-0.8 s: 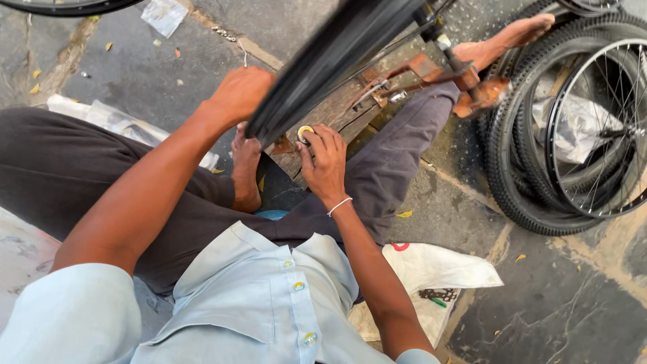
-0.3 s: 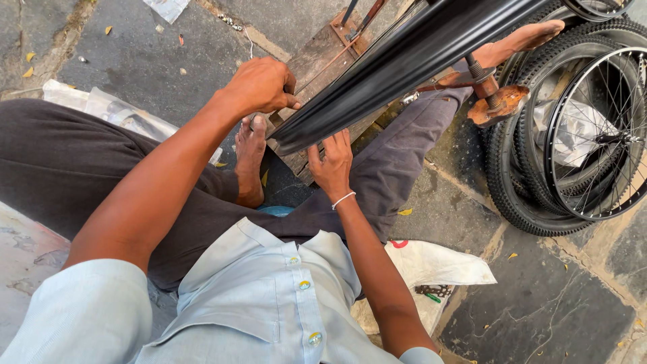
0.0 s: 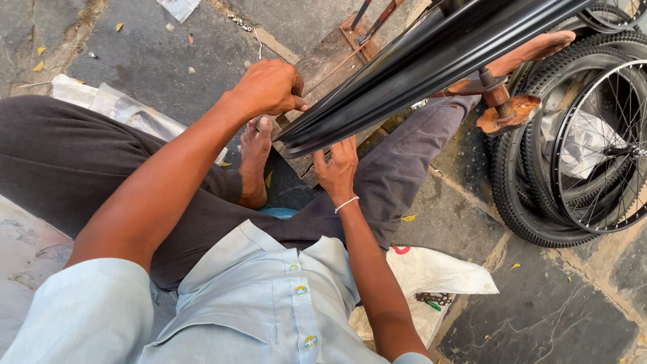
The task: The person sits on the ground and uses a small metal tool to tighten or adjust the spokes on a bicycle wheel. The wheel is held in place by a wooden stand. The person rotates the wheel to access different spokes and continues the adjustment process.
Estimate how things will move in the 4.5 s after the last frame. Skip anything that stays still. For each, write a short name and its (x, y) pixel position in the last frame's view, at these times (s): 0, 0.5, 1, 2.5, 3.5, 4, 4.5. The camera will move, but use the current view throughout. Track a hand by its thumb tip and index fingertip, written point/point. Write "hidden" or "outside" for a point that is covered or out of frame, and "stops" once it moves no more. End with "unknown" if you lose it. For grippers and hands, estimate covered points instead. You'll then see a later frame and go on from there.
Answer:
black bicycle wheel: (414, 66) (409, 65) (393, 60) (369, 69) (365, 59) (438, 47) (495, 69)
small round metal spoke wrench: hidden hidden (298, 161) (294, 180) (335, 137) (354, 127) hidden
left hand: (305, 111)/(293, 100) (305, 112)/(293, 102) (303, 107)/(295, 97) (299, 91)/(283, 89) (292, 91)/(286, 81) (316, 133)/(311, 119) (378, 115)/(370, 92)
right hand: (319, 145)/(321, 135) (316, 143)/(320, 135) (282, 148)/(297, 149) (277, 158)/(304, 182) (329, 145)/(330, 138) (338, 144)/(361, 113) (390, 139)/(390, 76)

